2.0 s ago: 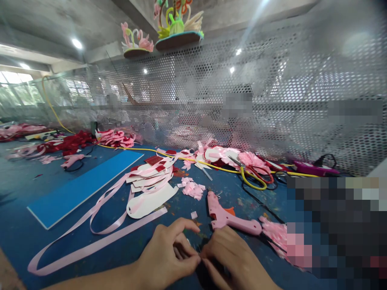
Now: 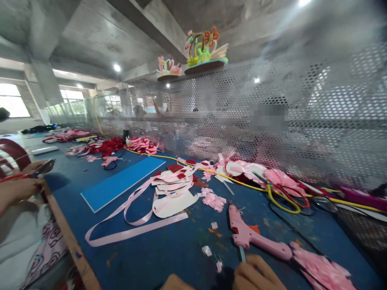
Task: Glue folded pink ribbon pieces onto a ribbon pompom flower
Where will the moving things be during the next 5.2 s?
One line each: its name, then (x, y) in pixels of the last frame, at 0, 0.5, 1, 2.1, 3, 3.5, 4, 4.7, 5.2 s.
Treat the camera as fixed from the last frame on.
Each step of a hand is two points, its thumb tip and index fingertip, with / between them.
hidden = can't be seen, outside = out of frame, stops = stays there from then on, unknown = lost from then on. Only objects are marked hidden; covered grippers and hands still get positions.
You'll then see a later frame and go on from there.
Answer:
pink hot glue gun: (249, 235) (249, 235) (249, 235) (243, 230) (239, 253) (238, 257) (237, 258) (238, 259) (243, 248)
small pink ribbon piece: (207, 251) (207, 251) (201, 238) (213, 220) (210, 215) (211, 217) (212, 218) (211, 217) (208, 212)

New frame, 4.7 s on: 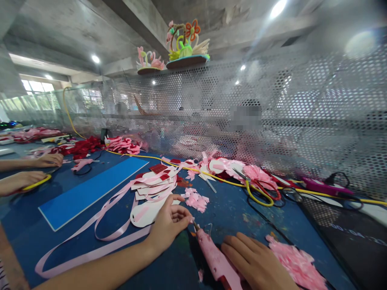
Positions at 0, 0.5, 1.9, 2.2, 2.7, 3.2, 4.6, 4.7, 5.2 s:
pink hot glue gun: (218, 262) (224, 248) (219, 248) stops
small pink ribbon piece: (192, 220) (190, 214) (201, 241) (202, 242) (202, 239) (202, 243) hidden hidden (203, 239)
left hand: (192, 217)/(184, 202) (189, 211)/(180, 199) (206, 239)/(195, 212) (204, 241)/(196, 215) (202, 239)/(197, 217) (199, 241)/(199, 223) (206, 261)/(213, 263) (206, 263)/(213, 265) (197, 243)/(203, 222)
right hand: (239, 260)/(223, 260) (246, 256)/(226, 240) (208, 241)/(202, 239) (210, 241)/(205, 244) (210, 240)/(205, 242) (209, 243)/(205, 247) (207, 250)/(205, 261) (207, 252)/(206, 264) (211, 238)/(209, 241)

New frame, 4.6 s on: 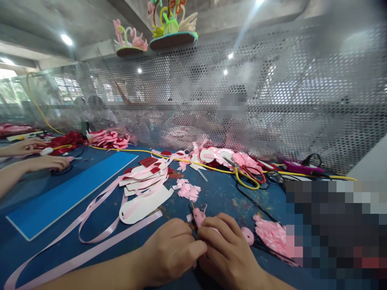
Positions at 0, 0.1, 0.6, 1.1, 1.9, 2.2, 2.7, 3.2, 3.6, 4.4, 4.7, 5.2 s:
small pink ribbon piece: hidden hidden (196, 228) (199, 230) (197, 251) (196, 259) (200, 261) (196, 252) (193, 249) (198, 241) (198, 243) (198, 245)
left hand: (199, 250)/(206, 251) (199, 252)/(206, 253) (190, 232)/(196, 212) (198, 231)/(201, 229) (187, 246)/(209, 257) (190, 258)/(207, 266) (203, 279)/(206, 255) (198, 251)/(184, 256) (198, 247)/(193, 237) (199, 241)/(191, 238) (199, 246)/(189, 232) (180, 200)/(181, 208)
right hand: (200, 239)/(198, 249) (200, 241)/(199, 252) (203, 226)/(202, 230) (200, 227)/(210, 234) (210, 213)/(220, 228) stops

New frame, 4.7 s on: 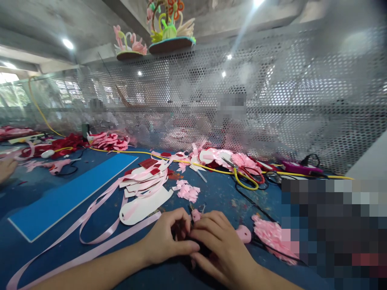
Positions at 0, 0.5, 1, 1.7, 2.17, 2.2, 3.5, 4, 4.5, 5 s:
pink hot glue gun: (209, 232) (209, 232) (208, 235) (217, 224) (219, 232) (219, 232) (214, 242) (214, 241) (213, 242) (214, 225)
small pink ribbon piece: (188, 218) (188, 218) (188, 219) (181, 207) (181, 207) (181, 207) (184, 209) stops
left hand: (198, 246)/(188, 232) (180, 201)/(180, 209) (190, 219)/(188, 217) (183, 202)/(178, 199) (181, 205)/(175, 194) (181, 205)/(174, 194) (182, 207)/(177, 192) (183, 207)/(177, 193) (181, 204)/(173, 191) (184, 206)/(175, 194)
right hand: (192, 249)/(189, 240) (196, 243)/(192, 247) (220, 233)/(206, 219) (224, 232)/(218, 224) (220, 237)/(217, 231) (220, 238)/(216, 231) (216, 242)/(214, 242) (218, 242)/(215, 242) (218, 240)/(217, 244) (228, 231)/(216, 213)

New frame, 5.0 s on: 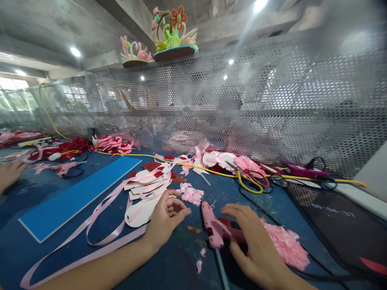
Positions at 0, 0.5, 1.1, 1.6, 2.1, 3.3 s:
small pink ribbon piece: (189, 211) (206, 248) (210, 243) (212, 243) (211, 249) (212, 251)
left hand: (188, 209)/(179, 197) (208, 247)/(194, 218) (204, 248)/(206, 236) (209, 256)/(208, 245) (206, 253)/(209, 257) (208, 253)/(208, 252)
right hand: (233, 235)/(221, 216) (220, 256)/(206, 253) (221, 247)/(215, 252) (222, 249)/(218, 252) (221, 256)/(215, 258) (220, 254)/(221, 259)

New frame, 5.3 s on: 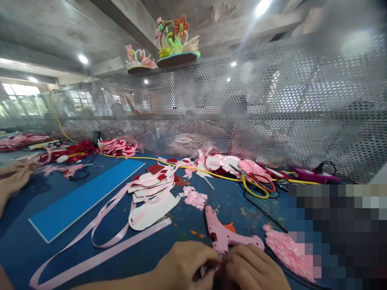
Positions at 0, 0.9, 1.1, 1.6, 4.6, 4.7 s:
pink hot glue gun: (226, 235) (221, 229) (222, 228) (226, 221) stops
small pink ribbon piece: hidden (206, 259) (206, 259) (206, 249) hidden hidden
small pink ribbon piece: (218, 266) (208, 251) (207, 244) (206, 241) (190, 246) (197, 246)
left hand: (216, 277)/(226, 260) (201, 229)/(212, 254) (200, 229)/(209, 239) (202, 237)/(206, 234) outside outside/(178, 277)

